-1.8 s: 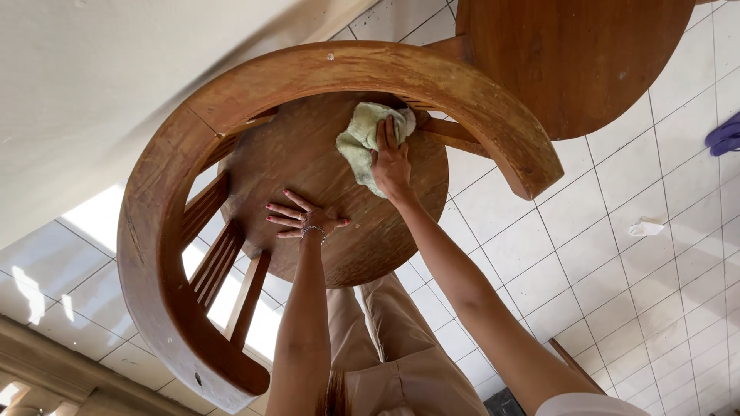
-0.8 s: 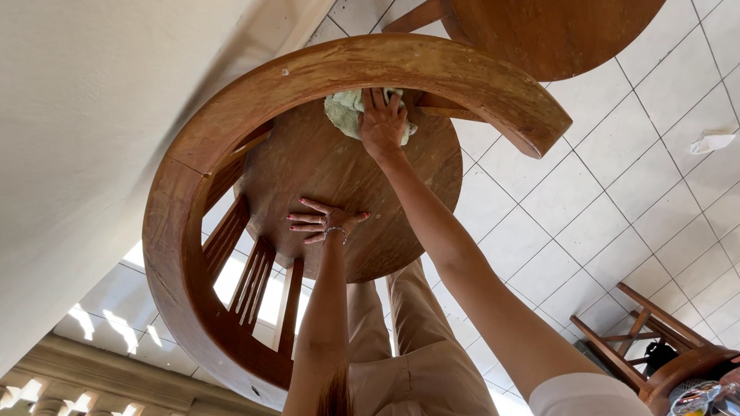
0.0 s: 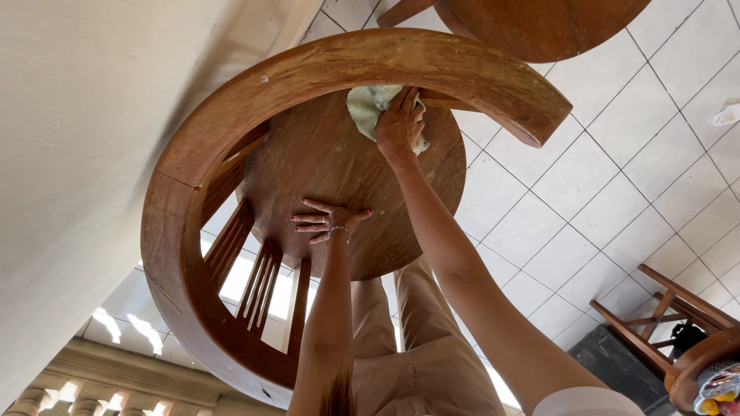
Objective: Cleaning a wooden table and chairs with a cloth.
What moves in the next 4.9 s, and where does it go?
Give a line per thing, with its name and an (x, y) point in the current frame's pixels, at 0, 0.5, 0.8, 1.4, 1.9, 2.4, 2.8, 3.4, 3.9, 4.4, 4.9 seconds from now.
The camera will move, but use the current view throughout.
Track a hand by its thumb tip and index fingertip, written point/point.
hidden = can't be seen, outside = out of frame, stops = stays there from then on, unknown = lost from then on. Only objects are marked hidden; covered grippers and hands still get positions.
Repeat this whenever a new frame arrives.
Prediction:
pale green cleaning cloth: (377, 112) (389, 128) (373, 125) (443, 159) (432, 149) (413, 153) (451, 204) (435, 175) (441, 178) (449, 219) (425, 153)
left hand: (370, 207)/(299, 204) (379, 203)/(324, 176) (368, 183)/(330, 157) (377, 210)/(351, 187) (407, 198)/(373, 162) (421, 211)/(378, 159) (419, 212)/(379, 159) (421, 212)/(379, 160) (422, 210)/(381, 156) stops
right hand: (386, 111)/(409, 78) (398, 129)/(402, 99) (387, 136)/(397, 93) (440, 165)/(455, 134) (449, 141)/(452, 137) (425, 137)/(431, 131) (460, 184)/(471, 176) (446, 155)/(450, 150) (447, 161)/(470, 142) (455, 201)/(462, 196) (444, 151)/(439, 137)

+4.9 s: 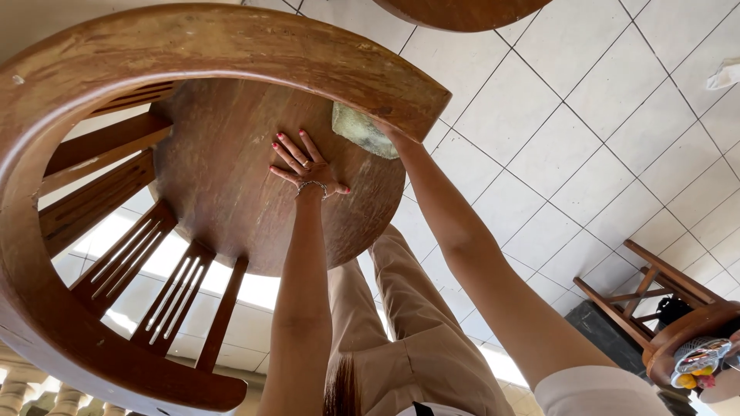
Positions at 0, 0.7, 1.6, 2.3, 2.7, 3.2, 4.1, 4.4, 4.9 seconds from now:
pale green cleaning cloth: (363, 129) (403, 165) (397, 129) (411, 156) (345, 239) (347, 234) (294, 242) (285, 254) (252, 244)
left hand: (352, 189)/(296, 134) (365, 187)/(312, 127) (347, 240)/(305, 229) (383, 250)/(372, 233) (344, 275)/(339, 270) (356, 249)/(353, 241) (269, 258)/(276, 246) (259, 263)/(265, 249) (220, 302)/(229, 283)
right hand: (382, 125)/(376, 110) (411, 143)/(419, 139) (388, 130)/(409, 97) (400, 168)/(411, 140) (343, 268)/(338, 237) (360, 256)/(353, 229) (318, 273)/(301, 255) (317, 265)/(305, 248) (280, 257)/(268, 245)

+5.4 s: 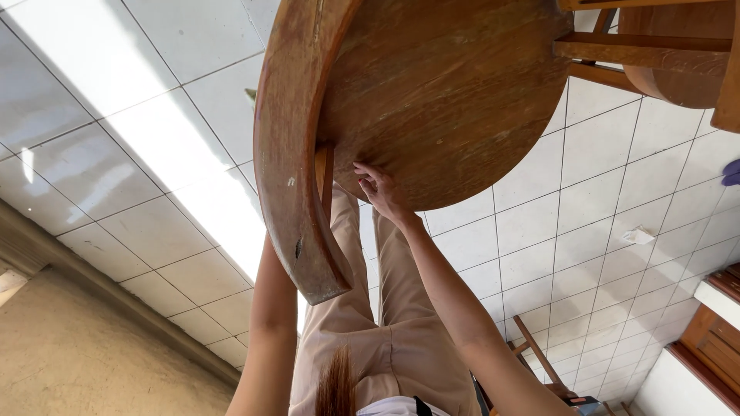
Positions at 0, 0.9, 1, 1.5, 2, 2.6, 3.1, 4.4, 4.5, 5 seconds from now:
pale green cleaning cloth: (251, 95) (379, 127) (355, 101) (363, 173) (341, 112) (356, 93) (379, 74) (406, 49) (409, 46) (399, 87)
left hand: (224, 190)/(235, 174) (267, 180)/(275, 160) (248, 150)/(243, 123) (393, 34)/outside (400, 25)/outside (402, 36)/outside (408, 41)/outside (395, 26)/outside (394, 25)/outside (389, 23)/outside
right hand: (360, 182)/(356, 164) (371, 124)/(381, 99) (350, 124)/(357, 83) (346, 180)/(341, 116) (349, 143)/(336, 100) (376, 111)/(357, 77) (376, 72)/(393, 26) (392, 32)/(415, 15) (394, 7)/outside (381, 68)/(412, 29)

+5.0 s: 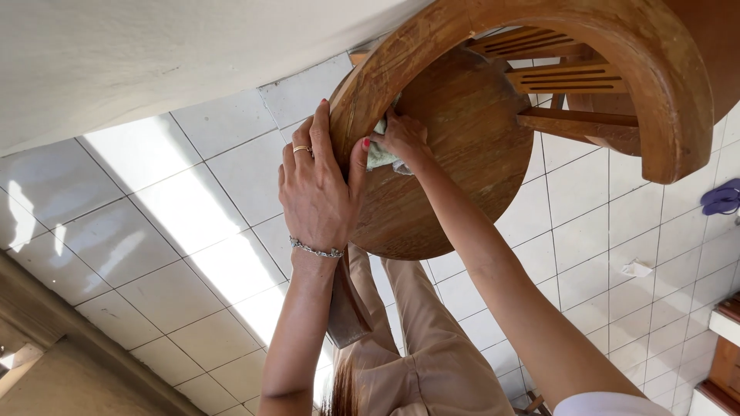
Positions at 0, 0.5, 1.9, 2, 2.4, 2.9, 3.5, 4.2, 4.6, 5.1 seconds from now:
pale green cleaning cloth: (383, 150) (379, 138) (468, 101) (470, 103) (475, 110) (433, 67) (463, 96) (485, 94) (456, 116) (451, 129)
left hand: (362, 141)/(317, 103) (356, 138)/(310, 101) (491, 39)/outside (494, 26)/outside (496, 27)/outside (426, 126)/(445, 76) (440, 113)/(446, 65) (432, 103)/(444, 68) (435, 103)/(449, 63) (432, 103)/(446, 61)
right hand: (365, 136)/(391, 101) (353, 138)/(384, 96) (406, 60)/(417, 33) (406, 65)/(429, 31) (404, 79)/(424, 49) (444, 56)/(460, 33) (462, 108)/(492, 75) (484, 89)/(499, 69) (463, 110)/(479, 103) (458, 115)/(470, 116)

